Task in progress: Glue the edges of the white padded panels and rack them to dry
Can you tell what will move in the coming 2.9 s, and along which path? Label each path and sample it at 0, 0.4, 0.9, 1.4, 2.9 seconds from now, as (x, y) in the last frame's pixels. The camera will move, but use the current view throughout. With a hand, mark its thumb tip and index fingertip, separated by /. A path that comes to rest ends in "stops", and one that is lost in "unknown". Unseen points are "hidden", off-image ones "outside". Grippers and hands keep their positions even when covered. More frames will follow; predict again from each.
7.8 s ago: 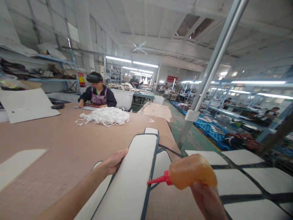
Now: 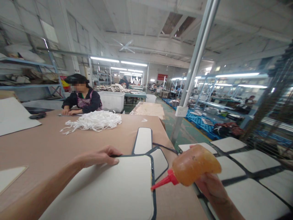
amber glue bottle with red nozzle: (192, 166) (193, 169) (193, 168) (191, 164) (177, 166)
white padded panel with dark trim: (109, 189) (107, 188) (108, 185) (113, 179) (120, 178)
left hand: (119, 163)/(123, 163) (118, 161)/(124, 158) (117, 158)/(126, 157) (117, 158)/(124, 155) (126, 154)/(129, 160)
right hand: (198, 170)/(191, 152) (196, 174)/(195, 157) (197, 175)/(194, 155) (194, 170)/(199, 155) (179, 172)/(185, 154)

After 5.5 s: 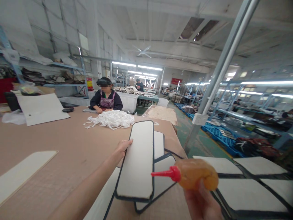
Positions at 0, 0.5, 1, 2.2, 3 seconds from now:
amber glue bottle with red nozzle: (192, 174) (187, 154) (186, 161) hidden (172, 151)
white padded panel with dark trim: (137, 160) (147, 164) (147, 163) (143, 157) (138, 164)
left hand: (138, 138)/(136, 143) (148, 150)/(149, 150) (147, 152)/(150, 149) (136, 153)/(141, 147) (133, 155)/(138, 150)
right hand: (196, 177)/(194, 167) (190, 155)/(198, 147) (188, 167)/(199, 156) unknown

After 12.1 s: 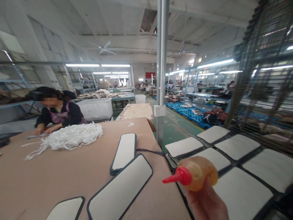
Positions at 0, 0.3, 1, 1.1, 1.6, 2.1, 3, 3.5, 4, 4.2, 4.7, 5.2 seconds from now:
amber glue bottle with red nozzle: (195, 174) (180, 166) (127, 178) (127, 176) (127, 177) (131, 181) (140, 175) (144, 181) (146, 190) (147, 192) (150, 189) (138, 184)
white padded panel with dark trim: hidden outside outside outside outside outside outside outside outside outside outside (61, 213)
right hand: (206, 174)/(195, 165) (189, 169)/(187, 154) (124, 187)/(133, 146) (124, 185)/(133, 147) (126, 178)/(132, 146) (134, 173)/(137, 148) (138, 186)/(148, 152) (145, 192)/(150, 163) (146, 197)/(148, 174) (149, 194)/(148, 174) (147, 198)/(151, 170) (133, 198)/(152, 159)

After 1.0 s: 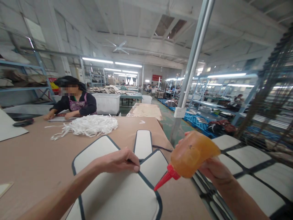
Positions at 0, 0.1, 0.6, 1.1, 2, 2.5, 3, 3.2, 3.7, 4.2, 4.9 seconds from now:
amber glue bottle with red nozzle: (191, 155) (191, 154) (189, 155) (194, 158) (195, 157) (195, 163) (198, 169) (199, 171) (199, 170) (194, 163) (189, 161)
white padded panel with dark trim: (119, 197) (120, 196) (121, 195) (119, 194) (117, 187) (116, 190) (111, 191) (109, 191) (109, 187) (117, 179) (119, 179)
left hand: (140, 170)/(134, 176) (141, 170)/(135, 177) (145, 172)/(138, 179) (143, 168)/(133, 175) (131, 157)/(120, 163) (131, 156)/(120, 162) (131, 154)/(121, 161) (130, 153)/(120, 161) (126, 152)/(120, 159) (124, 152)/(122, 158) (122, 156)/(119, 163)
right hand: (197, 159)/(189, 134) (196, 158)/(188, 135) (196, 154)/(185, 134) (204, 151)/(191, 136) (200, 163)/(198, 141) (199, 170)/(199, 150) (200, 174)/(197, 158) (204, 171)/(195, 159) (199, 175)/(195, 157) (196, 170)/(200, 147) (192, 167)/(199, 150)

